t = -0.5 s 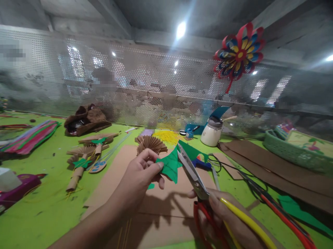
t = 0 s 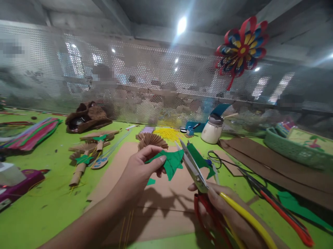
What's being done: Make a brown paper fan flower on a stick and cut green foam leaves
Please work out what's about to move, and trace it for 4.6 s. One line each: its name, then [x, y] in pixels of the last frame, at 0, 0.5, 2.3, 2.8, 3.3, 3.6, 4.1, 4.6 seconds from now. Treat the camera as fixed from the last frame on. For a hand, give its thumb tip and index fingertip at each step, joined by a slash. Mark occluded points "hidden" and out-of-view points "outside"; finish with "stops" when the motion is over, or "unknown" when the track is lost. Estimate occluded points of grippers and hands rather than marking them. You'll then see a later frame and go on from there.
scissors with red and yellow handles: hidden [200, 186] [196, 198] [198, 198] stops
green foam leaf piece: [171, 162] [169, 159] [164, 152] [164, 153] [167, 154] stops
left hand: [168, 157]/[165, 156] [166, 155]/[163, 153] [163, 153]/[164, 158] [163, 154]/[163, 160] stops

